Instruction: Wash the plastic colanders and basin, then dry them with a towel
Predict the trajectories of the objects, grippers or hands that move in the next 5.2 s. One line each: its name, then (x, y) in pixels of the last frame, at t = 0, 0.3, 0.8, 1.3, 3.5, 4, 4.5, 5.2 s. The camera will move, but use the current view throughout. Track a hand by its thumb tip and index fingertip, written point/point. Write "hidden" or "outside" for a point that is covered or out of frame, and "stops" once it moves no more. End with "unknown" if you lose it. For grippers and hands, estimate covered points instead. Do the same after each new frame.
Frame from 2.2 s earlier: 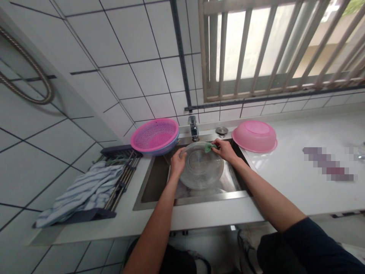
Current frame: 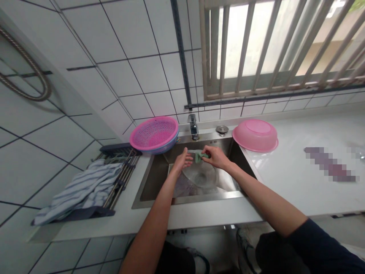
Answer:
green dishcloth: (199, 157) (197, 164) (214, 147) (190, 163) (189, 163) (189, 163) (190, 162) (192, 155)
left hand: (187, 148)/(191, 156) (193, 154)/(191, 156) (191, 160)/(196, 155) (189, 149)/(192, 156) (187, 150)/(191, 155) stops
right hand: (203, 158)/(204, 156) (196, 168)/(197, 165) (216, 139)/(215, 143) (194, 167)/(189, 169) (192, 172)/(186, 168) (191, 172)/(186, 167) (192, 172)/(187, 167) (198, 161)/(192, 157)

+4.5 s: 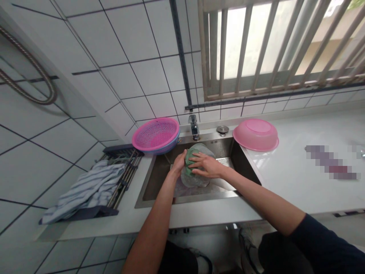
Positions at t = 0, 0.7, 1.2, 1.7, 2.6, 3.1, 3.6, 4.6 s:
green dishcloth: (191, 161) (193, 155) (193, 155) (194, 153) (195, 154) (195, 152) (192, 159) (191, 159)
right hand: (194, 171)/(188, 167) (199, 161)/(193, 157) (197, 163)/(192, 160) (198, 161)/(193, 156) (198, 161)/(193, 154) (197, 160)/(192, 154) (195, 164)/(190, 159) (196, 163)/(190, 161)

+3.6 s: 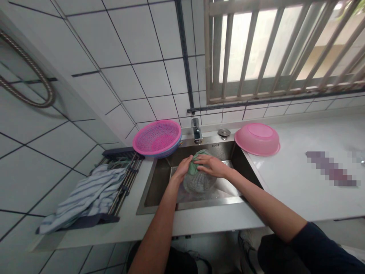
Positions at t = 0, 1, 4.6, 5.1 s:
left hand: (193, 155)/(197, 159) (185, 153)/(190, 156) (190, 153)/(197, 159) (186, 154)/(191, 157)
right hand: (198, 169)/(192, 163) (199, 168)/(193, 165) (195, 175)/(188, 172) (198, 173)/(193, 170)

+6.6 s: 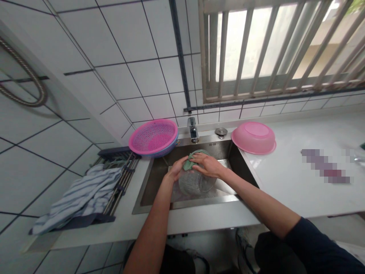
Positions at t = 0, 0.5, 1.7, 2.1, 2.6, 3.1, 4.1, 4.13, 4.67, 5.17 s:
green dishcloth: (191, 161) (196, 156) (192, 158) (188, 168) (189, 167) (190, 166) (191, 164) (191, 165) (192, 160) (193, 156)
right hand: (193, 168)/(188, 162) (200, 158)/(195, 154) (195, 164)/(189, 158) (187, 181)/(182, 175) (192, 180)/(186, 172) (190, 179)/(184, 175) (191, 175)/(186, 169) (191, 176)/(185, 170) (194, 167)/(189, 160) (197, 160)/(192, 155)

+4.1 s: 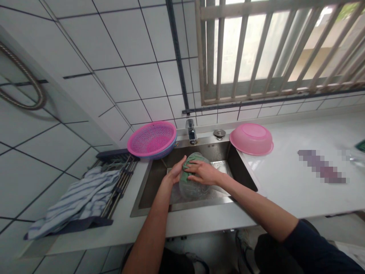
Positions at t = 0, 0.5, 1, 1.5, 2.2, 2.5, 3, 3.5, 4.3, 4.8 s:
green dishcloth: (189, 167) (191, 161) (192, 158) (189, 166) (189, 166) (201, 153) (191, 168) (192, 164) (188, 170) (187, 167)
left hand: (188, 157)/(196, 163) (187, 157)/(195, 161) (187, 157)/(196, 159) (186, 156)/(191, 158) unknown
right hand: (189, 178)/(184, 172) (193, 169)/(188, 161) (196, 161)/(191, 157) (191, 175)/(185, 171) (193, 178)/(188, 172) (202, 159)/(199, 153) (188, 186)/(184, 174) (193, 176)/(188, 164) (190, 180)/(185, 173) (190, 180)/(184, 173)

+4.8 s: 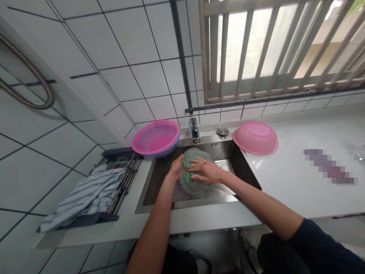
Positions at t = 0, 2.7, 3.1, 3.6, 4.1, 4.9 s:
green dishcloth: (190, 165) (193, 165) (193, 168) (202, 153) (193, 165) (192, 167)
left hand: (184, 154)/(187, 157) (186, 153)/(192, 156) (181, 153)/(188, 156) (191, 158)/(199, 161) (190, 156)/(196, 161) (190, 156)/(193, 158)
right hand: (193, 178)/(187, 171) (193, 177)/(187, 171) (195, 172)/(190, 172) (204, 154)/(200, 154) (190, 182)/(184, 173) (188, 181)/(183, 175)

